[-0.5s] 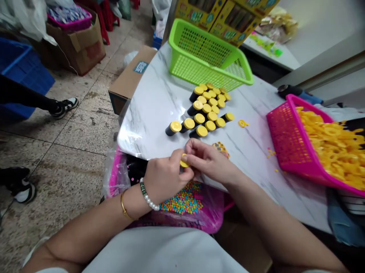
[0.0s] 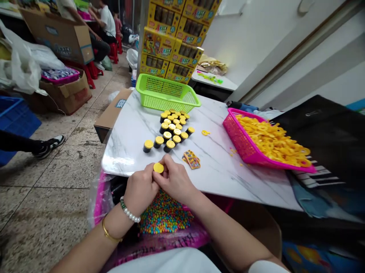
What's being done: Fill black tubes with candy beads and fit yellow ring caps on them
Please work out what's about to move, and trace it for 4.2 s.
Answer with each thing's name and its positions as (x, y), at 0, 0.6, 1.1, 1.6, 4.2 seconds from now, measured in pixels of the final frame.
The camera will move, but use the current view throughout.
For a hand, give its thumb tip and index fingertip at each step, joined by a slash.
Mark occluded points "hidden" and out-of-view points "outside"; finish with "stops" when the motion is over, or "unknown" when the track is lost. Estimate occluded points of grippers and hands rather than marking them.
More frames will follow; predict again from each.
black tube with yellow cap: (159, 170) (178, 146) (179, 142) (176, 133) (176, 137)
left hand: (153, 177)/(155, 169) (155, 165)/(145, 157) (166, 149)/(153, 125) (167, 139)/(155, 117) (150, 216)/(157, 211)
right hand: (155, 173)/(159, 170) (173, 148)/(179, 143) (170, 148)/(179, 135) (167, 140)/(178, 123) unknown

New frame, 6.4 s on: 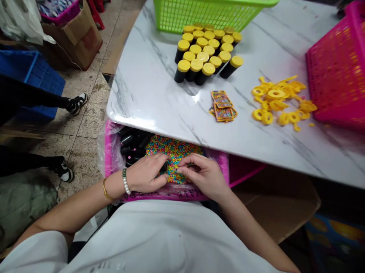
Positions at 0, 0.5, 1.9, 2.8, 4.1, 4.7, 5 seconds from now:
black tube: (163, 167) (173, 173) (177, 176) hidden (169, 126) (173, 130) (167, 125)
yellow ring cap: (180, 169) (196, 167) (196, 160) (194, 154) (201, 115) (194, 115) (175, 121)
left hand: (167, 174)/(170, 163) (169, 171)/(175, 169) (177, 176)/(182, 173) (173, 177)/(170, 178) (170, 137)/(181, 130) (173, 132)/(175, 122) (171, 127)/(171, 119)
right hand: (177, 169)/(179, 170) (200, 170)/(197, 163) (197, 160)/(196, 158) (199, 154)/(199, 151) (204, 112)/(205, 110) (195, 110)/(195, 110) (175, 117)/(176, 117)

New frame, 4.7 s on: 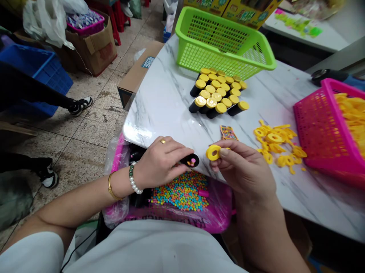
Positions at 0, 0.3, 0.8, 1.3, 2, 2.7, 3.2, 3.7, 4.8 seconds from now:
black tube: (189, 160) (182, 153) (184, 153) (183, 152) (181, 151) (185, 149) (182, 150) (176, 144) (233, 119)
yellow ring cap: (214, 152) (194, 153) (191, 151) (190, 151) (189, 149) (189, 147) (187, 148) (180, 139) (240, 116)
left hand: (189, 163)/(192, 153) (186, 156)/(187, 148) (193, 159)/(190, 160) (189, 157)/(193, 145) (192, 153)/(192, 154) (191, 156)/(193, 146) (185, 154)/(182, 148) (176, 149)/(180, 146) (160, 181)/(156, 179)
right hand: (217, 150)/(215, 147) (195, 150)/(193, 148) (188, 149)/(196, 151) (190, 146)/(196, 149) (188, 144)/(195, 147) (197, 142)/(196, 142) (188, 144)/(190, 145) (182, 141)/(191, 145) (286, 148)/(316, 143)

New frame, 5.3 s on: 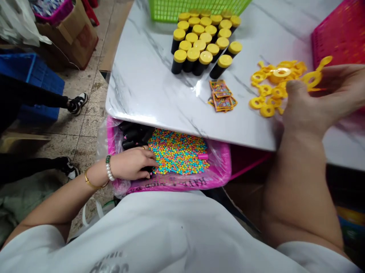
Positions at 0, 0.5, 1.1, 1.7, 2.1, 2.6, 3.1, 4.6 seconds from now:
black tube: (147, 171) (149, 167) (150, 155) (163, 158) (173, 161) (172, 160) (170, 160) (167, 122)
yellow ring cap: hidden (281, 143) (215, 168) (231, 162) (222, 159) (215, 154) (218, 132) (173, 118)
left hand: (151, 176)/(159, 169) (148, 172)/(158, 161) (149, 168)/(148, 167) (173, 164)/(174, 164) (175, 168)/(182, 159) (175, 172)/(177, 173) (168, 159)/(172, 155) (171, 126)/(175, 115)

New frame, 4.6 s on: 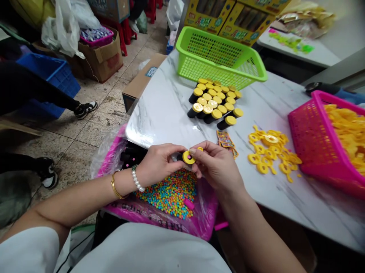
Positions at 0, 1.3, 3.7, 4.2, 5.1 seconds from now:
black tube: (179, 157) (183, 160) (181, 106) stops
yellow ring cap: (189, 157) (188, 158) (184, 100) stops
black tube: hidden hidden (162, 194) (158, 182) (163, 189)
yellow ring cap: hidden hidden (278, 172) (276, 175) (260, 172)
left hand: (183, 162)/(188, 153) (188, 162)/(192, 159) (162, 201)/(163, 194) (157, 185)/(159, 182) (165, 196)/(162, 194)
right hand: (188, 150)/(192, 153) (187, 150)/(190, 150) (262, 172)/(271, 172) (256, 171)/(270, 173) (247, 171)/(259, 174)

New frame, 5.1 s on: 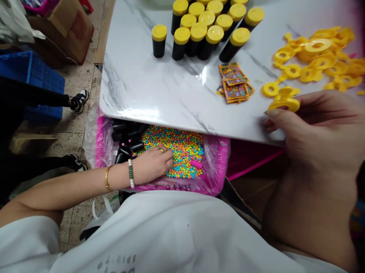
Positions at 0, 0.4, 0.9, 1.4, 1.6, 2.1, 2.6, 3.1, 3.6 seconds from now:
black tube: (165, 158) (167, 161) (169, 113) (163, 111) (168, 110) (163, 113) (164, 112) (163, 114) (170, 113)
yellow ring cap: (284, 104) (303, 105) (227, 117) (168, 116) (184, 96) (165, 110) (168, 108) (167, 109) (170, 107)
left hand: (169, 164)/(166, 163) (166, 165)/(175, 159) (164, 123)/(173, 114) (165, 117)/(169, 106) (167, 118)/(170, 107) (168, 116)/(170, 106) (168, 118)/(171, 115) (173, 110)/(171, 105) (176, 115)/(172, 109)
right hand: (262, 110)/(282, 108) (279, 112)/(301, 106) (223, 121)/(214, 111) (168, 116)/(164, 100) (176, 94)/(183, 94) (167, 101)/(178, 103) (160, 99)/(179, 100) (164, 98)/(179, 103) (156, 109)/(172, 102)

